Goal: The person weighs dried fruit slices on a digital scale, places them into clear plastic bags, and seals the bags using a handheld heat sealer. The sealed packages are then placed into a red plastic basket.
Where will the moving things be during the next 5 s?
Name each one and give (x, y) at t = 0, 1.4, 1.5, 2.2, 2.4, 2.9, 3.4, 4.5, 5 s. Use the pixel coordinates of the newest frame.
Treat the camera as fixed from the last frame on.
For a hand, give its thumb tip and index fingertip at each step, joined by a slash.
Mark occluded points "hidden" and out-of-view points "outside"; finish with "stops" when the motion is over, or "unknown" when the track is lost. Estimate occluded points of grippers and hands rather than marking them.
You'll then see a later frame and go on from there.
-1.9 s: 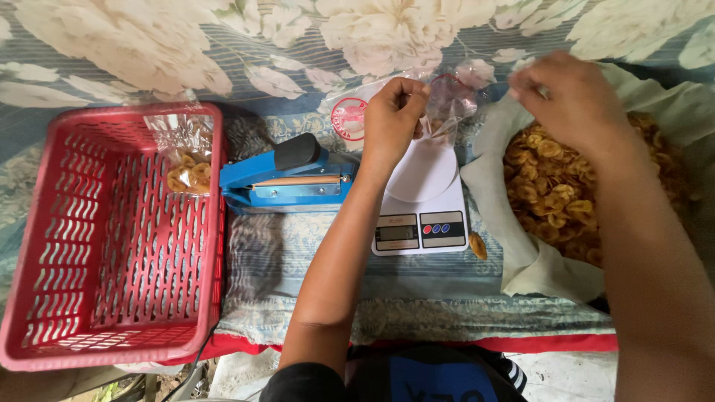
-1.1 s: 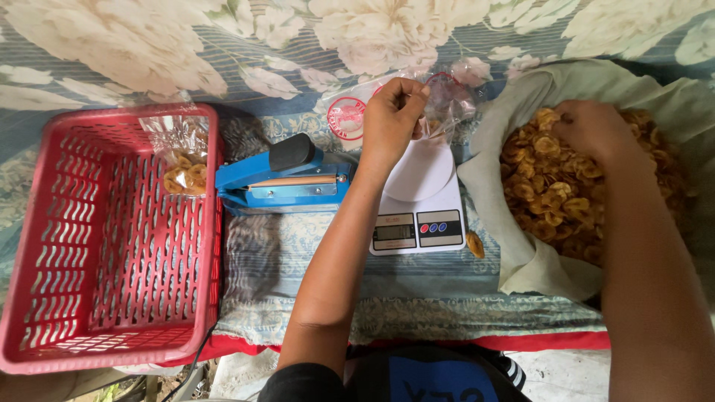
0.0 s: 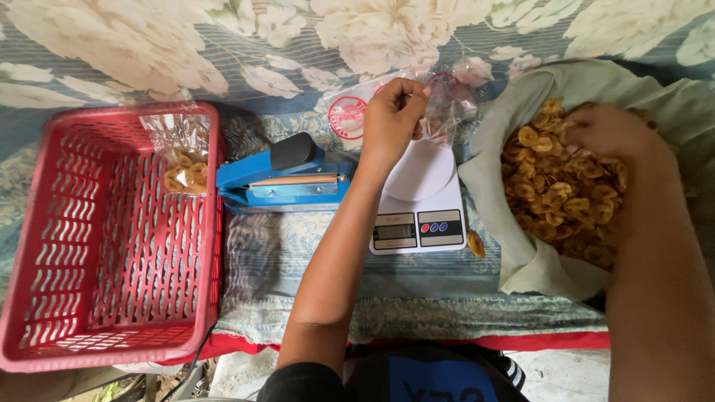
left hand: (426, 90)/(425, 97) (427, 90)/(426, 95) (426, 90)/(425, 96) (426, 90)/(424, 94) (429, 92)/(428, 99) (425, 93)/(424, 99) (425, 91)/(424, 98) (427, 91)/(427, 98) (404, 87)/(408, 92)
right hand: (564, 135)/(564, 132) (551, 138)/(556, 130) (551, 114)/(555, 108) (507, 95)/(512, 87) (553, 140)/(563, 135) (562, 131)/(567, 125) (504, 91)/(509, 83) (523, 92)/(526, 85) (449, 114)/(457, 75)

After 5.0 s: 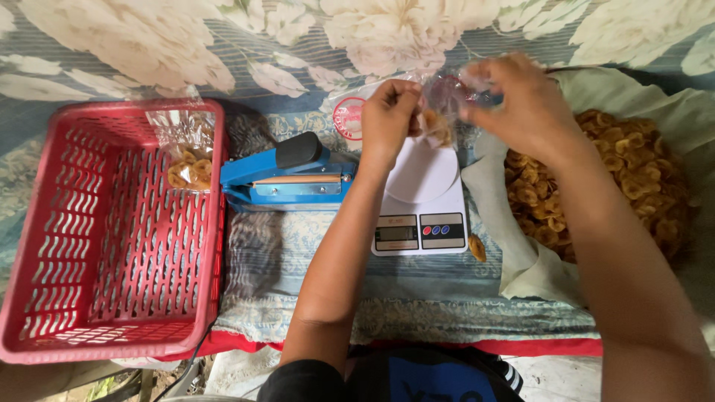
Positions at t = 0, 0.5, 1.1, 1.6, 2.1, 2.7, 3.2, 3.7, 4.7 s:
clear plastic bag of dried fruit slices: (441, 112) (431, 105) (447, 82) (428, 105) (443, 100) (445, 100) (454, 88) (447, 106) (439, 119)
left hand: (415, 87)/(419, 93) (408, 78)/(410, 86) (439, 119)/(409, 78) (440, 135)/(423, 93) (441, 140)/(429, 94) (443, 135)/(432, 97) (435, 125)/(425, 90) (406, 110)/(388, 82) (434, 134)/(432, 112)
right hand: (460, 116)/(470, 77) (443, 128)/(451, 113) (481, 95)/(484, 97) (461, 113)/(462, 110) (453, 122)/(455, 110) (458, 117)/(461, 107) (471, 104)/(471, 93) (495, 83)/(497, 76) (490, 95)/(466, 89)

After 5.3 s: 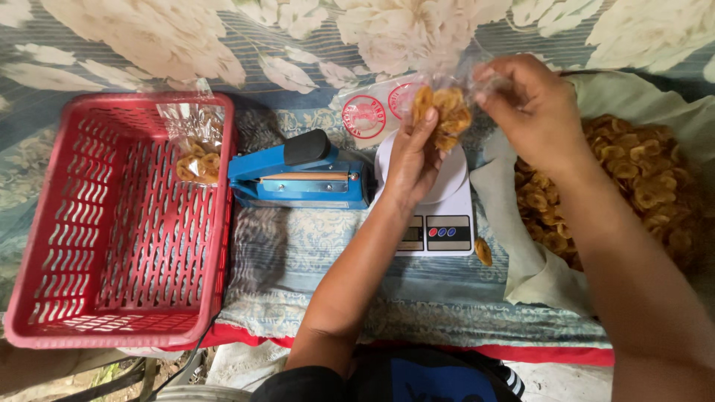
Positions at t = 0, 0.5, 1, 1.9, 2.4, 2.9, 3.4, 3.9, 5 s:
clear plastic bag of dried fruit slices: (444, 98) (460, 86) (454, 91) (452, 104) (453, 104) (455, 102) (478, 95) (455, 102) (427, 158)
left hand: (431, 111)/(432, 89) (422, 113)/(414, 87) (440, 125)/(433, 96) (431, 109)/(436, 98) (437, 113)/(443, 103) (418, 103)/(437, 100) (417, 117)/(429, 100) (436, 126)/(434, 105) (423, 193)/(411, 135)
right hand: (475, 101)/(480, 69) (481, 99)/(474, 95) (478, 102)/(481, 90) (478, 102)/(482, 104) (475, 110)/(473, 105) (478, 103)/(467, 102) (510, 87)/(498, 93) (477, 105)/(476, 105) (455, 164)/(444, 154)

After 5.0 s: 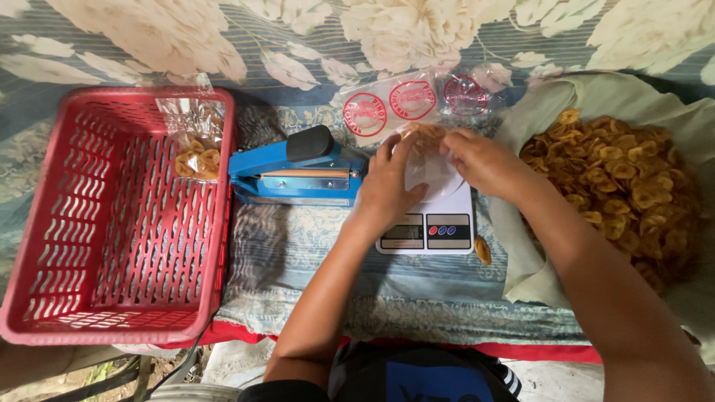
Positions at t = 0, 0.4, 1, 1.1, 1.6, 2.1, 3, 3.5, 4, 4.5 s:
dried fruit slice: hidden hidden hidden hidden hidden hidden (539, 159) (434, 188) hidden hidden
left hand: (424, 191)/(412, 133) (413, 198)/(408, 141) (411, 168)/(407, 120) (418, 156)/(413, 112) (426, 148)/(428, 117) (431, 160)/(432, 130) (419, 199)/(415, 156) (421, 171)/(416, 158) (419, 171)/(416, 155) (420, 160)/(419, 144)
right hand: (456, 162)/(445, 152) (473, 150)/(459, 137) (558, 128)/(563, 123) (554, 147)/(559, 135) (550, 172)/(551, 157) (557, 164)/(576, 156) (544, 167)/(551, 157) (454, 200)/(454, 196) (440, 174)/(448, 173) (426, 268)/(426, 233)

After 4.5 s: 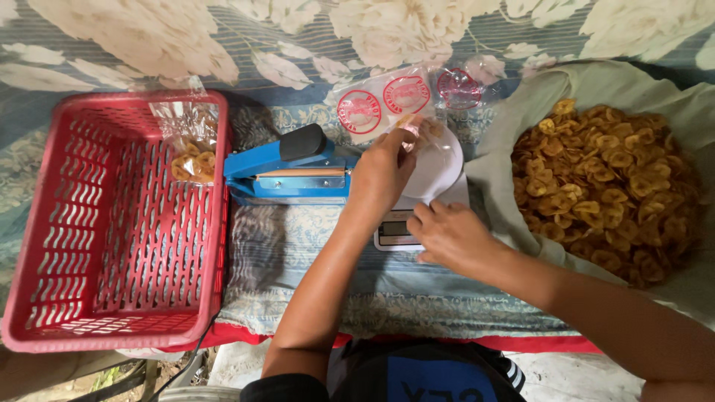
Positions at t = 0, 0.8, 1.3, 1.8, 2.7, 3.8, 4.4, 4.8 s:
clear plastic bag of dried fruit slices: (426, 143) (430, 137) (426, 135) (425, 133) (433, 138) (421, 128) (426, 135) (424, 134)
white digital scale: (421, 190) (427, 171) stops
right hand: (422, 264)/(420, 229) (433, 220)/(431, 209) (434, 205)/(459, 184) (441, 162)/(464, 156) (540, 173)/(551, 160) (432, 149)/(426, 130) (490, 127)/(493, 118) (531, 110)/(532, 109)

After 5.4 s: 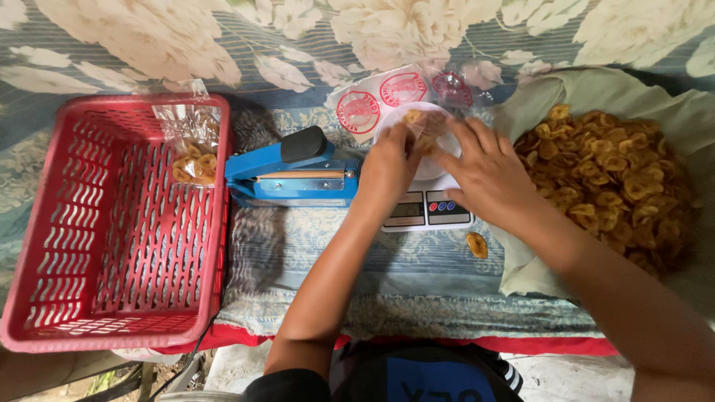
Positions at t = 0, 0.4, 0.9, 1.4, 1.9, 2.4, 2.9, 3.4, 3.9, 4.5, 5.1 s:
clear plastic bag of dried fruit slices: (426, 134) (439, 115) (442, 107) (436, 107) (436, 101) (440, 117) (440, 117) (436, 122) (440, 131) (450, 118) (448, 127)
left hand: (420, 146)/(408, 140) (420, 87)/(411, 82) (420, 127)/(393, 92) (438, 144)/(431, 112) (426, 133)/(414, 102) (421, 135)/(420, 117) (412, 120)/(425, 109) (419, 122)/(426, 117) (427, 127)/(430, 124) (433, 108)/(401, 71) (463, 92)/(460, 90)
right hand: (451, 193)/(440, 156) (465, 120)/(464, 116) (459, 112)/(466, 102) (472, 86)/(484, 47) (449, 140)/(451, 121) (476, 102)/(465, 102) (451, 119)/(446, 116) (452, 115)/(449, 119) (474, 103)/(467, 108) (465, 112)/(461, 113) (459, 122)/(456, 124)

